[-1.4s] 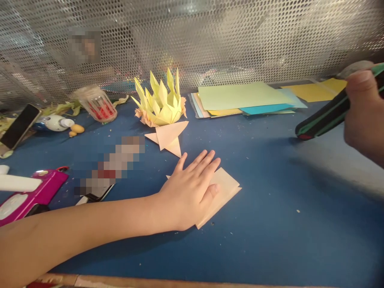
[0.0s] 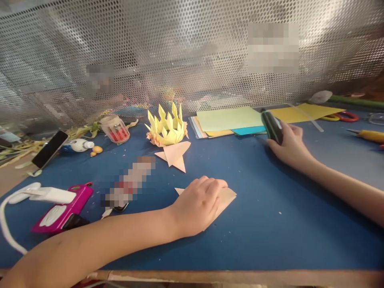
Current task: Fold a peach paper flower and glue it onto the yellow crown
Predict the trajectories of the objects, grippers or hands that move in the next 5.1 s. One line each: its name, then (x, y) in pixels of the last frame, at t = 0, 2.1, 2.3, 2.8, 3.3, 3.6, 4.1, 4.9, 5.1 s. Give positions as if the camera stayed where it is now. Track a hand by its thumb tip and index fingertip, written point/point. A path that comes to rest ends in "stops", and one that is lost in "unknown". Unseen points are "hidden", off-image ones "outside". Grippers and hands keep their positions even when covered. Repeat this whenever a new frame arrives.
green and black utility knife: (273, 128) (270, 135) stops
peach origami paper: (216, 200) (203, 178) (208, 173) (213, 167) (218, 168) (220, 170) (222, 173) (225, 175) (226, 175)
left hand: (215, 196)/(225, 192) (204, 169)/(199, 175) (202, 166)/(197, 173) (191, 153)/(189, 164) (207, 160)/(216, 160) (220, 171)/(220, 167) (218, 169)/(222, 180) (216, 174)/(208, 191) (214, 176)/(208, 192)
right hand: (261, 135)/(270, 118) (227, 232)/(206, 226) (217, 199)/(210, 200) (228, 171)/(221, 168) (228, 165)/(231, 171) (229, 166)/(231, 172) (226, 163)/(226, 174) stops

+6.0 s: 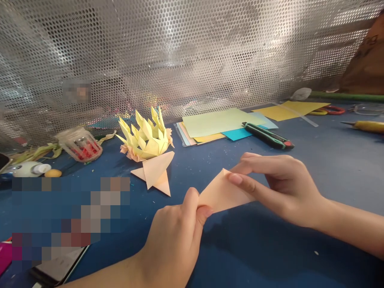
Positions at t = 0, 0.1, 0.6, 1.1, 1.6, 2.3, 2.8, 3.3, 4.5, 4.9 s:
peach origami paper: (225, 193) (223, 183) (237, 186) (222, 174) (212, 170) (225, 171) (232, 170) (211, 166) (224, 184) (226, 183)
left hand: (201, 202)/(197, 219) (198, 198)/(195, 217) (207, 208)/(210, 215) (198, 197)/(198, 219) (195, 186)/(191, 220) (212, 194)/(199, 221) (219, 195)/(205, 218) (190, 180)/(192, 208) (191, 184)/(191, 179) (186, 182)/(192, 185)
right hand: (229, 172)/(232, 188) (246, 145)/(227, 162) (209, 225)/(204, 236) (254, 162)/(271, 204) (268, 144)/(249, 175) (227, 188)/(239, 208) (229, 178)/(246, 207) (229, 168)/(237, 131) (236, 193)/(236, 183) (245, 183)/(240, 182)

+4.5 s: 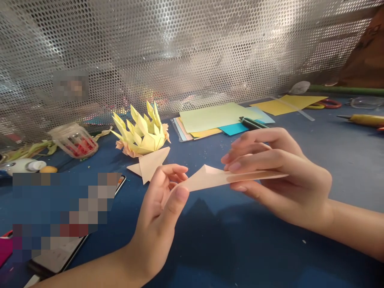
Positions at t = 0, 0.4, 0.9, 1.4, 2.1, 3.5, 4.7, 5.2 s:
peach origami paper: (216, 177) (219, 176) (216, 176) (221, 196) (219, 179) (211, 190) (208, 214) (207, 219)
left hand: (183, 177)/(185, 173) (178, 176)/(186, 178) (185, 179)/(191, 185) (188, 185)/(192, 192) (200, 193)/(202, 201) (195, 185)/(196, 188) (200, 192)/(204, 200) (201, 199)/(203, 208)
right hand: (227, 186)/(227, 176) (237, 176)/(232, 175) (253, 187)/(231, 186) (235, 168)/(222, 179) (226, 169)/(210, 163) (206, 179)/(211, 180) (206, 203)/(210, 200) (210, 203)/(214, 207)

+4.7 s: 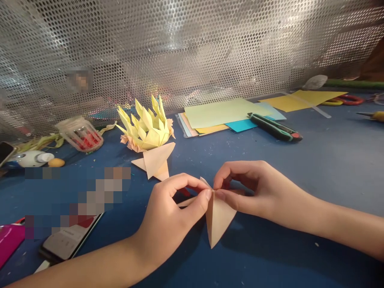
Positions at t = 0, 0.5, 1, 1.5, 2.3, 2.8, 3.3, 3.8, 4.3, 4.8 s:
peach origami paper: (216, 212) (215, 218) (216, 200) (218, 200) (206, 187) (202, 190) (221, 204) (208, 190) (201, 192) (203, 190)
left hand: (207, 189)/(212, 198) (208, 197)/(211, 206) (214, 192)/(219, 197) (217, 196)/(211, 210) (206, 176)/(211, 194) (219, 192)/(214, 205) (217, 199)/(220, 217) (207, 193)/(217, 201) (202, 174)/(212, 192) (205, 176)/(205, 195)
right hand: (214, 201)/(218, 198) (218, 202)/(223, 206) (211, 193)/(215, 192) (213, 184)/(216, 190) (209, 190)/(208, 185) (208, 198)/(221, 199) (217, 192)/(226, 206) (214, 185)/(210, 182) (216, 198)/(199, 183) (237, 201)/(201, 197)

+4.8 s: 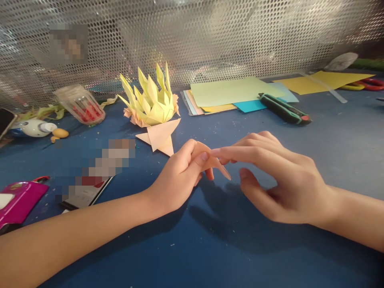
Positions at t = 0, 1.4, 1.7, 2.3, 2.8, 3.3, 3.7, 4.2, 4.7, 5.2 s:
peach origami paper: (209, 159) (217, 169) (215, 165) (222, 157) (228, 165) (230, 166) (217, 151) (210, 146) (214, 152) (220, 155)
left hand: (212, 147)/(210, 165) (223, 154)/(214, 173) (217, 153)/(218, 159) (215, 152)/(208, 158) (220, 157)/(212, 164) (214, 149)/(215, 164) (211, 145)/(204, 154) (215, 160)/(214, 155) (216, 163)/(220, 161) (216, 151)/(226, 171)
right hand: (241, 169)/(209, 161) (219, 160)/(220, 153) (218, 158)/(218, 148) (218, 154)/(223, 161) (222, 157)/(223, 165) (224, 154)/(226, 166) (215, 164)/(215, 142) (226, 153)/(239, 137) (225, 155)/(219, 149) (234, 159)/(219, 150)

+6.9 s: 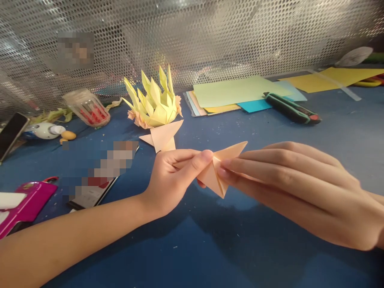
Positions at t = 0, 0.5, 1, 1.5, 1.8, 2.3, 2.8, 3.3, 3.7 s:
peach origami paper: (218, 168) (216, 170) (221, 175) (220, 175) (221, 175) (223, 186) (221, 176) (226, 155) (225, 156)
left hand: (215, 151)/(215, 176) (217, 153)/(214, 176) (227, 158)/(223, 178) (225, 166)/(217, 176) (227, 166)/(226, 177) (236, 173)/(232, 191) (236, 173)/(226, 166) (234, 164)/(225, 171) (228, 163)/(221, 172)
right hand: (242, 185)/(220, 185) (237, 181)/(224, 185) (257, 189)/(229, 204) (248, 174)/(242, 171) (223, 181)/(235, 187) (227, 194)/(240, 210) (222, 180)/(235, 195) (222, 171)/(229, 179) (219, 174)/(224, 179)

